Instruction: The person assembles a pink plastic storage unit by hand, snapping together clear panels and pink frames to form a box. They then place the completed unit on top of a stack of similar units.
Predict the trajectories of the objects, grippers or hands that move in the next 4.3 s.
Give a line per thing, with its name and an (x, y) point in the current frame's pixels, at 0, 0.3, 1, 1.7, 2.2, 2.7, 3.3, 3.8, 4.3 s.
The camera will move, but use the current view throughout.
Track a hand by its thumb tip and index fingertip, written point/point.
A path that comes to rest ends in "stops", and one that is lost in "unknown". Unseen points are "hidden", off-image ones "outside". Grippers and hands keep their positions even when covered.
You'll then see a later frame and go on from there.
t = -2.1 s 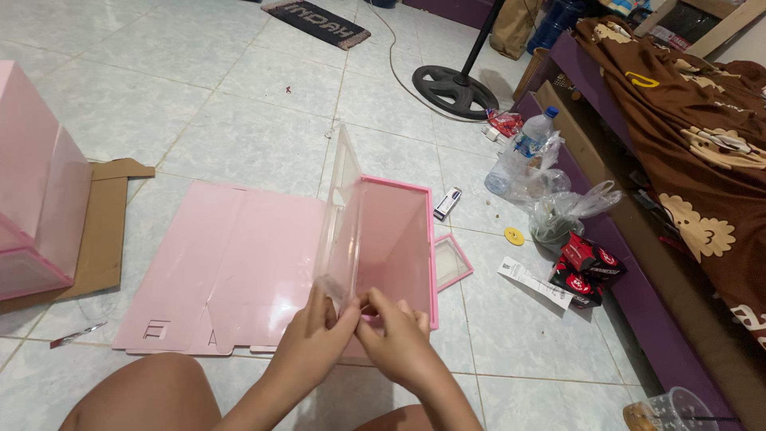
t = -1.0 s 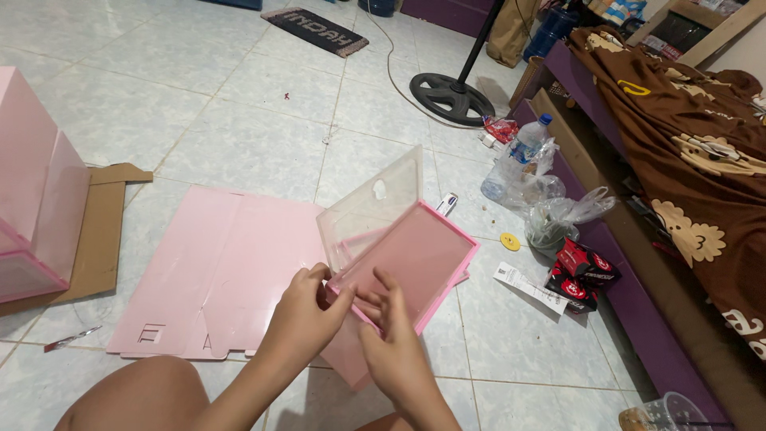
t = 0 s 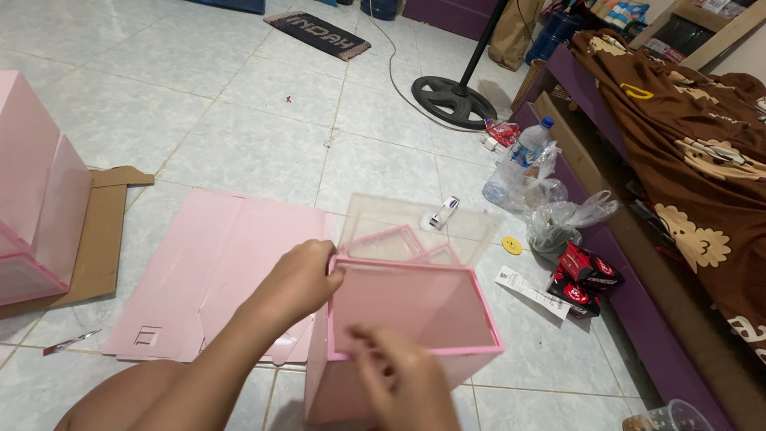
pink plastic box body: (397, 335) (397, 333) (399, 316) (367, 302) (366, 299) (368, 296) (372, 293) (374, 291) (368, 294)
pink frame with clear hinged door: (413, 281) (415, 285) (408, 262) (374, 251) (373, 246) (377, 247) stops
left hand: (338, 271)/(330, 268) (351, 275)/(342, 260) (340, 251)/(327, 226) (311, 248)/(310, 231) (308, 241)/(308, 225) (307, 257)/(306, 226) (349, 315)/(344, 313) (342, 320)/(346, 308) (304, 327)/(307, 301)
right hand: (361, 350)/(355, 328) (458, 285)/(490, 263) (487, 283)/(489, 216) (433, 264)/(450, 213) (442, 276)/(446, 210) (445, 276)/(450, 211) (441, 276)/(453, 214) (374, 310)/(373, 292) (349, 328)/(362, 313)

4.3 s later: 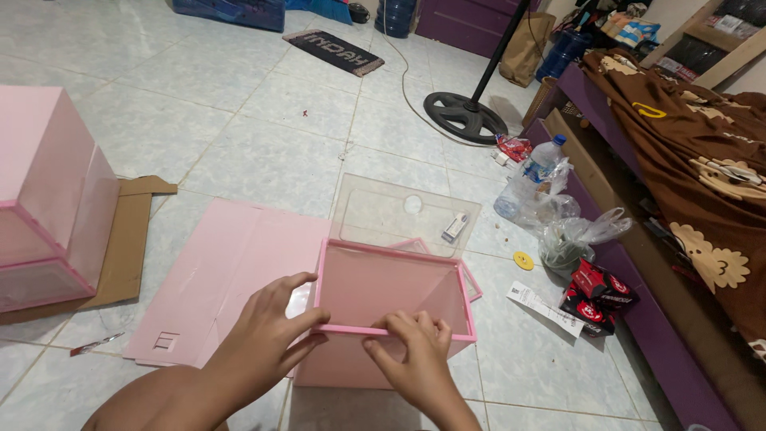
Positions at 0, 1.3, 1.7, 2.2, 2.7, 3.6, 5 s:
pink plastic box body: (385, 311) (394, 316) (396, 318) (400, 318) (399, 322) (391, 328) (397, 331)
pink frame with clear hinged door: (397, 263) (403, 271) (405, 274) (405, 273) (407, 276) (400, 276) (407, 280)
left hand: (322, 343)/(325, 317) (330, 362)/(327, 339) (337, 361)/(338, 336) (336, 365)/(351, 337) (345, 314)/(318, 262) (329, 272)/(336, 255) (335, 271)/(329, 259)
right hand: (366, 345)/(378, 330) (347, 356)/(350, 337) (349, 363)/(351, 352) (352, 363)/(360, 350) (360, 351)/(363, 358) (444, 293)/(481, 262) (464, 283)/(465, 274)

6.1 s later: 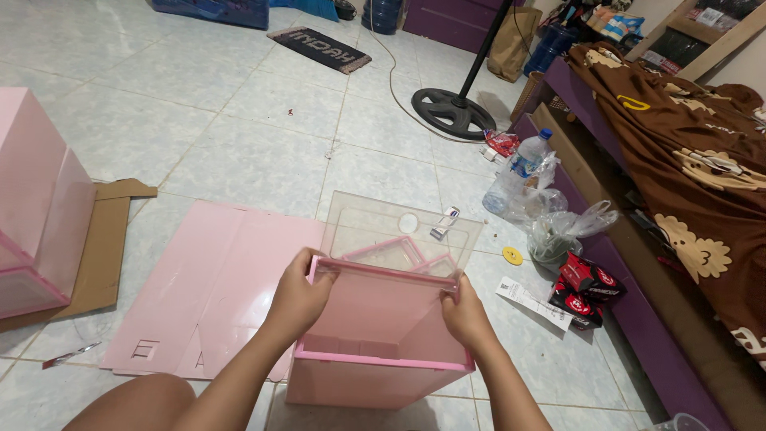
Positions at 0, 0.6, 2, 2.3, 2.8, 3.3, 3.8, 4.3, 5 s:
pink plastic box body: (379, 335) (379, 338) (379, 336) (380, 335) (365, 322) (385, 284) (355, 285) (351, 291) (358, 293)
pink frame with clear hinged door: (390, 284) (391, 286) (394, 285) (395, 284) (389, 256) (438, 227) (377, 259) (371, 269) (395, 261)
left hand: (334, 271)/(328, 267) (326, 278)/(328, 271) (333, 297)/(299, 263) (316, 306)/(304, 273) (302, 262)/(310, 246) (351, 181)/(349, 159) (385, 331)/(378, 308) (394, 353)/(389, 338) (388, 359)/(384, 348)
right hand: (444, 294)/(449, 275) (453, 299)/(458, 277) (455, 293)/(455, 282) (456, 295)/(455, 283) (466, 280)/(454, 277) (509, 280)/(503, 273) (418, 313)/(420, 319) (414, 323)/(426, 308) (450, 308)/(431, 314)

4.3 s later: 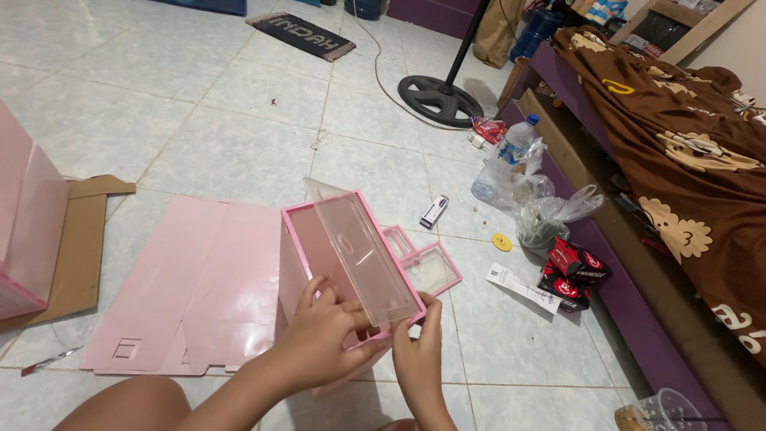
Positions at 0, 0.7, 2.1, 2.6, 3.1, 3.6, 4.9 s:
pink plastic box body: (335, 285) (343, 286) (319, 284) (310, 289) (333, 295) (348, 326) (348, 325)
pink frame with clear hinged door: (356, 261) (380, 253) (352, 265) (343, 266) (368, 257) (362, 282) (356, 295)
left hand: (380, 346)/(375, 331) (375, 351)/(371, 341) (379, 352)/(377, 348) (377, 360)/(369, 347) (331, 341)/(323, 309) (301, 259)/(290, 233) (300, 257)/(291, 238)
right hand: (400, 314)/(413, 298) (437, 298)/(418, 304) (377, 345)/(384, 348) (393, 331)/(394, 319) (439, 289)/(425, 282) (424, 279)/(418, 271) (412, 280)/(410, 275)

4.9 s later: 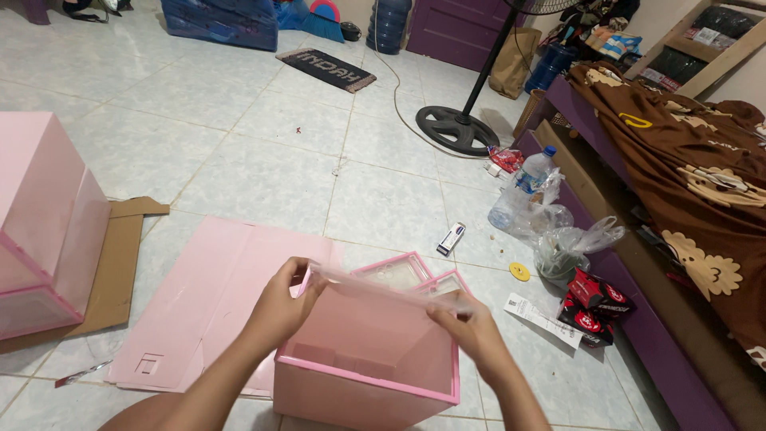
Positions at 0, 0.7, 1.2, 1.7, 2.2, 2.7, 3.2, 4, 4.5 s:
pink plastic box body: (369, 356) (372, 359) (372, 360) (383, 345) (387, 353) (389, 348) (379, 328) (347, 268) (363, 299)
pink frame with clear hinged door: (377, 326) (382, 309) (383, 309) (391, 303) (392, 304) (399, 314) (466, 247) (436, 181) (382, 221)
left hand: (325, 286)/(316, 266) (317, 286)/(316, 276) (310, 290)/(309, 276) (320, 287)/(320, 270) (301, 289)/(314, 284) (295, 297)/(302, 291) (302, 248)/(308, 249) (240, 168)/(239, 178) (284, 221)/(287, 231)
right hand: (433, 313)/(431, 306) (438, 299)/(434, 308) (436, 307)/(442, 304) (461, 307)/(466, 300) (464, 297)/(468, 287) (488, 286)/(494, 262) (547, 267)/(546, 268) (533, 203)/(550, 174) (457, 211)/(466, 203)

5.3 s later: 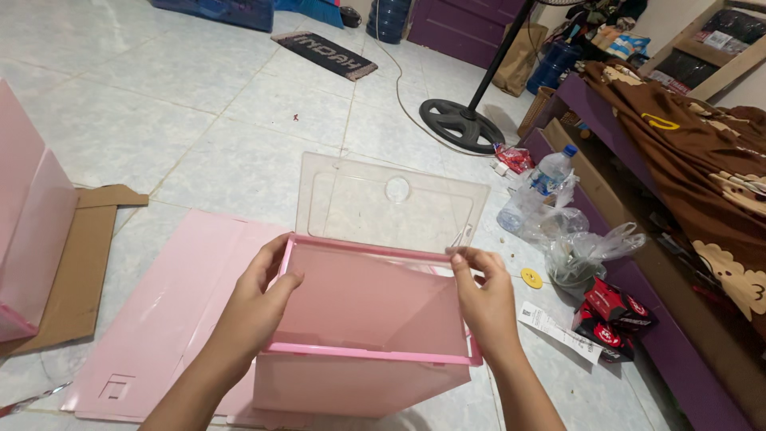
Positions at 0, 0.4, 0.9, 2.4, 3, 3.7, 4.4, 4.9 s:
pink plastic box body: (369, 332) (361, 335) (355, 324) (334, 300) (342, 302) (341, 300) (331, 304) (330, 313)
pink frame with clear hinged door: (381, 266) (379, 274) (557, 226) (370, 225) (357, 237) (356, 242) (352, 253) (351, 257)
left hand: (297, 269)/(289, 236) (271, 268)/(279, 242) (279, 328)/(302, 278) (246, 310)/(261, 276) (246, 297)/(253, 266) (270, 307)/(243, 246) (252, 345)/(256, 314) (260, 351)/(258, 329)
right hand: (455, 257)/(449, 253) (456, 266)/(447, 264) (521, 279)/(500, 268) (430, 223)/(416, 221) (423, 226)/(418, 226) (316, 340)/(315, 315) (308, 340)/(306, 323) (313, 351)/(312, 336)

